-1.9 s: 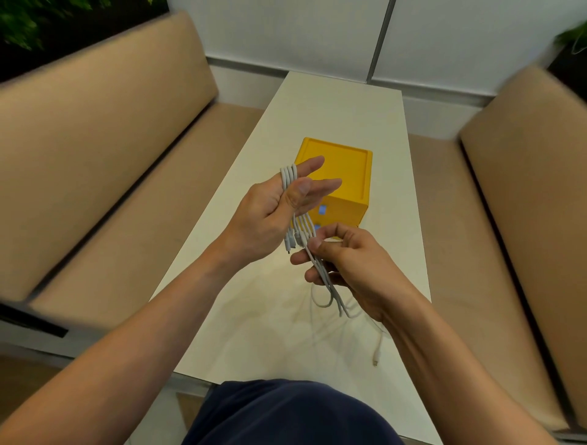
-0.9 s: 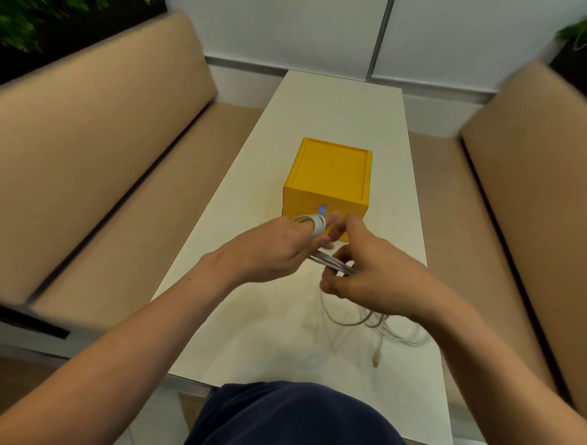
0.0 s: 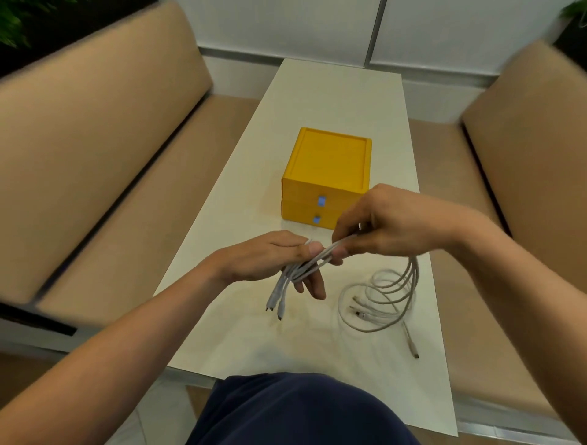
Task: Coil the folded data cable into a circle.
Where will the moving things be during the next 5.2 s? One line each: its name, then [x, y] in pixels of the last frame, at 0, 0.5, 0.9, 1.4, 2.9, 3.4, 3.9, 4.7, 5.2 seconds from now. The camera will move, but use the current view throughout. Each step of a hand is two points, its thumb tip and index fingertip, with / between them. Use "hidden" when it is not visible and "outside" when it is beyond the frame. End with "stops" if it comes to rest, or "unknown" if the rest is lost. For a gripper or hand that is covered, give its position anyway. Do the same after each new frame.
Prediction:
white data cable bundle: [323, 256] [329, 249] [326, 242] [320, 241] [331, 255] [324, 229] [310, 210] [307, 202] [301, 200]
left hand: [321, 242]/[335, 273] [330, 249]/[346, 261] [333, 247]/[336, 271] [323, 249]/[330, 268] [325, 260]/[325, 283] [323, 233]/[332, 258] [313, 209]/[347, 215] [313, 204]/[344, 205] [311, 194]/[340, 210]
right hand: [333, 250]/[337, 254] [338, 231]/[334, 240] [336, 240]/[336, 238] [331, 234]/[333, 238] [351, 247]/[341, 249] [336, 212]/[331, 213] [333, 212]/[318, 198] [321, 210]/[305, 210] [316, 218]/[303, 202]

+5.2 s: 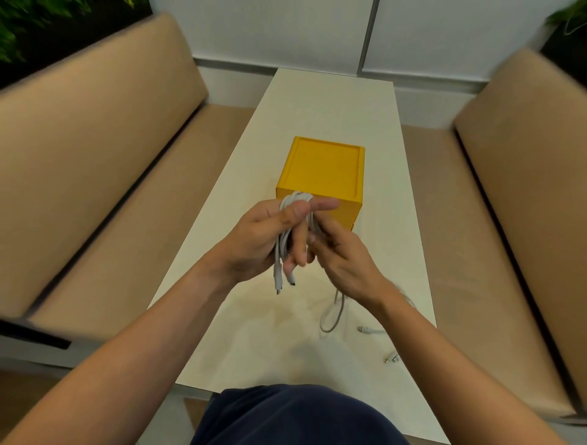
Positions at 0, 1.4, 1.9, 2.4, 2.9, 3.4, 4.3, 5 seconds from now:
white data cable bundle: [293, 211] [293, 239] [299, 223] [290, 226] [309, 256] [321, 257] [315, 237] [338, 197]
left hand: [303, 205]/[332, 220] [305, 187]/[307, 167] [306, 163]/[311, 147] [287, 172]/[300, 165] [322, 218]/[322, 231] [330, 239]/[318, 267] [319, 229]/[347, 245] [351, 162]/[325, 200]
right hand: [309, 229]/[296, 212] [305, 266]/[300, 269] [321, 249]/[319, 265] [309, 260]/[329, 289] [329, 264]/[326, 260] [326, 244]/[339, 265] [337, 203]/[315, 193] [345, 184]/[334, 186]

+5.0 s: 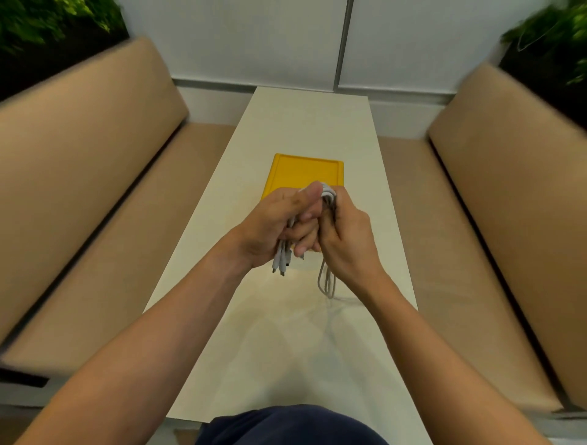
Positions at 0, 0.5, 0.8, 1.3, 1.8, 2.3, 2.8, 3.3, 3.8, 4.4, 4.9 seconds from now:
white data cable bundle: [316, 216] [310, 217] [311, 217] [316, 223] [314, 238] [291, 208] [276, 211] [308, 250] [305, 252] [304, 238] [326, 226]
left hand: [325, 183]/[304, 220] [303, 179]/[294, 218] [307, 175]/[307, 212] [312, 184]/[329, 224] [307, 197]/[340, 212] [279, 170]/[309, 178] [264, 162]/[289, 172] [323, 203]/[313, 234] [313, 219]/[335, 252] [301, 199]/[304, 229] [322, 183]/[330, 214]
right hand: [323, 202]/[313, 204] [318, 201]/[310, 187] [325, 194]/[316, 206] [333, 203]/[324, 218] [319, 214]/[305, 214] [301, 237]/[290, 229] [290, 260]/[285, 238] [314, 258]/[307, 257] [316, 223]/[313, 220] [317, 219]/[308, 219] [340, 200]/[335, 201]

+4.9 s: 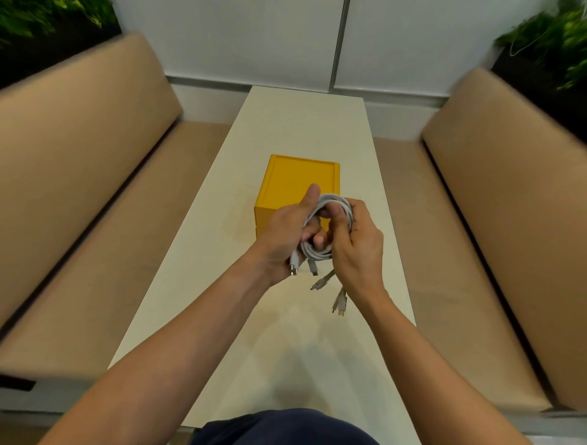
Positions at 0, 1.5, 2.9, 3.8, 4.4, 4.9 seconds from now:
white data cable bundle: [323, 229] [316, 215] [303, 207] [300, 215] [310, 210] [317, 214]
left hand: [319, 186]/[327, 218] [310, 195]/[314, 187] [282, 181]/[292, 178] [285, 187]/[295, 185] [294, 186]/[303, 183] [305, 186]/[317, 185]
right hand: [337, 204]/[331, 205] [326, 198]/[318, 191] [329, 216]/[324, 196] [322, 206]/[313, 213] [337, 189]/[326, 188] [340, 204]/[332, 202]

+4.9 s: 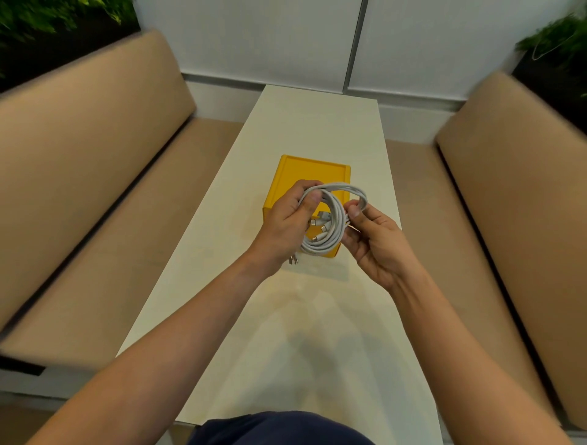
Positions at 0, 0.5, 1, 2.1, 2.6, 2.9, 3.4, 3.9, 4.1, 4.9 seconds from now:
white data cable bundle: [327, 218] [332, 225] [324, 209] [324, 208] [309, 208] [317, 212] [320, 200] [324, 209] [322, 220] [323, 213]
left hand: [316, 189]/[328, 189] [323, 195]/[335, 196] [311, 180]/[322, 180] [311, 187]/[313, 179] [299, 179]/[308, 178] [308, 188]/[314, 185] [313, 183]/[319, 178] [322, 210]/[323, 180] [315, 199]/[319, 203] [319, 184]/[326, 174]
right hand: [351, 208]/[342, 207] [338, 235]/[324, 226] [347, 213]/[331, 200] [301, 249]/[304, 223] [329, 226]/[328, 208] [323, 238]/[337, 204] [322, 208]/[328, 204] [342, 198]/[344, 196] [335, 204]/[337, 204] [327, 195]/[331, 197]

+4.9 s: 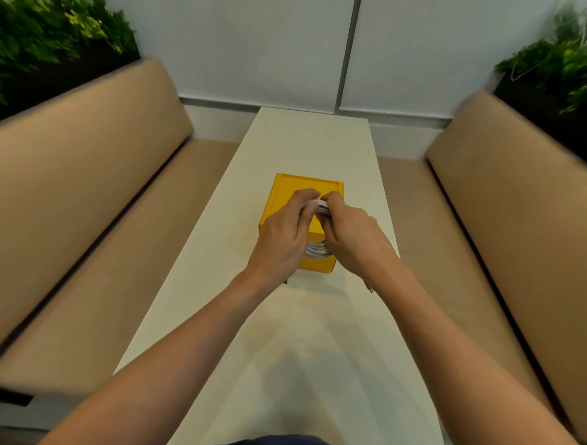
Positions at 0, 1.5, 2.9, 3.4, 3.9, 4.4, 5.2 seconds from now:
white data cable bundle: [316, 229] [302, 227] [309, 229] [319, 228] [321, 233] [327, 225] [325, 216]
left hand: [312, 202]/[318, 191] [287, 190]/[294, 194] [303, 203]/[305, 201] [321, 200]/[321, 202] [296, 222]/[306, 220] [279, 241]/[301, 235] [298, 234]/[306, 213]
right hand: [320, 211]/[325, 214] [328, 233]/[319, 229] [328, 261]/[318, 235] [331, 218]/[330, 211] [340, 220]/[338, 213] [345, 213]/[344, 202] [340, 203]/[337, 198]

